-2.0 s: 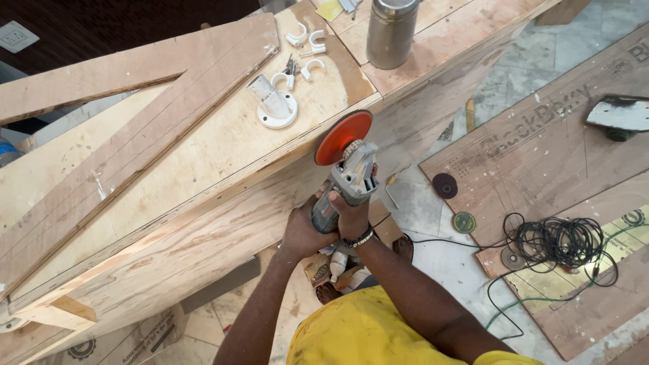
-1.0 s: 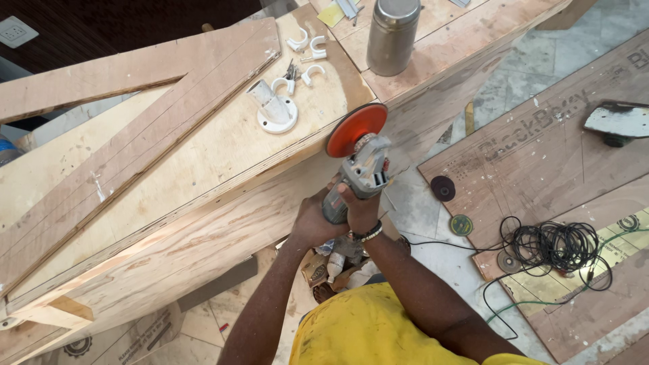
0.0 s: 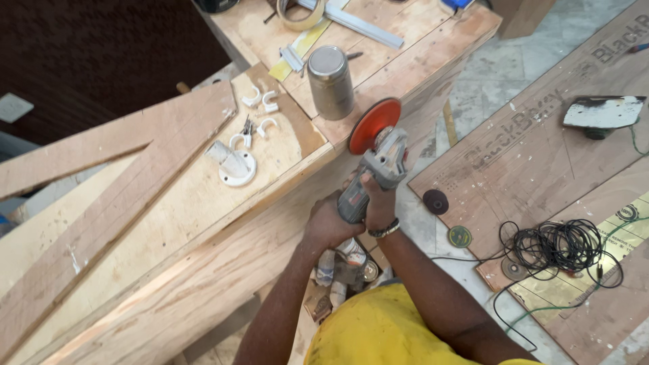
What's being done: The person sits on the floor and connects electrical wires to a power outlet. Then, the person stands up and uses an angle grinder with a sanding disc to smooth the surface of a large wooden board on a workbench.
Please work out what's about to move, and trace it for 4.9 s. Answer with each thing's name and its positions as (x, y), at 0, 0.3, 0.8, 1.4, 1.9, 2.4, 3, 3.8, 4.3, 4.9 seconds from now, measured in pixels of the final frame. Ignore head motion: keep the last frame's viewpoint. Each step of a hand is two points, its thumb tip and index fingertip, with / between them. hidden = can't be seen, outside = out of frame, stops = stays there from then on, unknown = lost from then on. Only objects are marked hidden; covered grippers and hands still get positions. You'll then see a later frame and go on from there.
grey angle grinder with orange sanding disc: (377, 164) (359, 186) (367, 180) (403, 139) (408, 134) (361, 172) (279, 238) (345, 182) (406, 157) (244, 272)
left hand: (363, 228)/(349, 203) (346, 250)/(333, 224) (353, 245)/(340, 222) (386, 202)/(369, 180) (389, 196)/(372, 178) (348, 235)/(333, 211) (289, 302)/(279, 272) (370, 217)/(360, 204) (402, 216)/(375, 190) (307, 282)/(294, 262)
right hand: (362, 177)/(363, 167) (341, 201)/(343, 190) (350, 194)/(351, 184) (389, 151)/(387, 143) (395, 147)/(392, 139) (346, 187)/(347, 176) (263, 262)/(270, 239) (332, 210)/(340, 193) (385, 177)/(389, 163) (230, 322)/(238, 277)

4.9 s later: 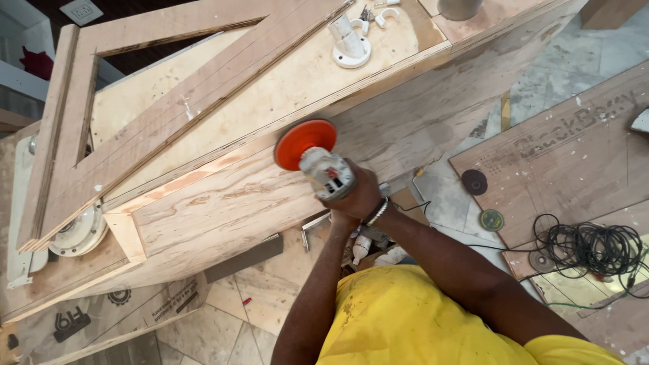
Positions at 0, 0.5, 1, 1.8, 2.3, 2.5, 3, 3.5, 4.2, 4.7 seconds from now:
grey angle grinder with orange sanding disc: (324, 172) (344, 154) (425, 115) (528, 77) (423, 118) (457, 100) (504, 72) (546, 55) (548, 46) (479, 82)
left hand: (370, 204)/(361, 183) (374, 192)/(368, 174) (438, 160)/(433, 139) (517, 138)/(488, 112) (451, 158)/(438, 139) (481, 144)/(465, 124) (519, 124)/(503, 108) (555, 106)/(524, 87) (541, 103)/(506, 77) (481, 133)/(453, 110)
right hand: (319, 199)/(332, 163) (326, 178)/(343, 150) (406, 134)/(419, 124) (504, 97)/(516, 85) (437, 136)/(447, 108) (460, 120)/(469, 100) (497, 92)/(504, 83) (527, 74)/(536, 66) (535, 56)/(531, 49) (461, 101)/(466, 87)

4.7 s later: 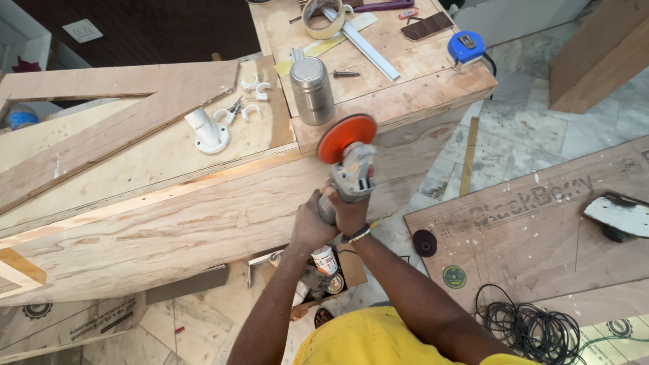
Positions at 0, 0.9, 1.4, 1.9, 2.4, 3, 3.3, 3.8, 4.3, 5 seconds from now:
grey angle grinder with orange sanding disc: (350, 172) (426, 154) (360, 167) (292, 202) (488, 281) outside outside outside outside (557, 136)
left hand: (345, 224)/(326, 195) (410, 209)/(389, 175) (355, 218)/(336, 186) (304, 250)/(302, 233) (447, 330)/(438, 297) (638, 354)/(643, 318) (641, 293)/(637, 259) (550, 123)/(548, 111) (646, 122)/outside (578, 105)/(572, 124)
right hand: (325, 191)/(337, 175) (403, 166)/(408, 160) (337, 184)/(352, 167) (274, 232)/(288, 213) (474, 282)/(478, 271) outside outside outside outside (581, 132)/(566, 141)

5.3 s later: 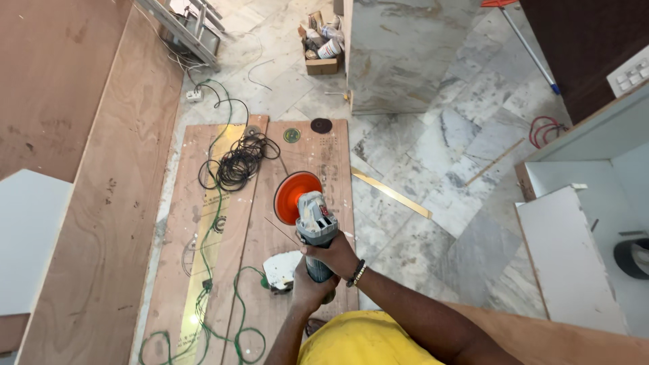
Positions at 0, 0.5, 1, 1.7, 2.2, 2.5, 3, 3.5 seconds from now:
grey angle grinder with orange sanding disc: (315, 225) (307, 143) outside outside outside outside outside (302, 40)
left hand: (338, 273)/(325, 258) (330, 182)/(317, 173) (275, 19)/(264, 12) (273, 5)/outside outside outside (269, 8)/(256, 1) (309, 76)/(299, 64)
right hand: (305, 251)/(306, 237) (310, 166)/(305, 154) outside outside unknown

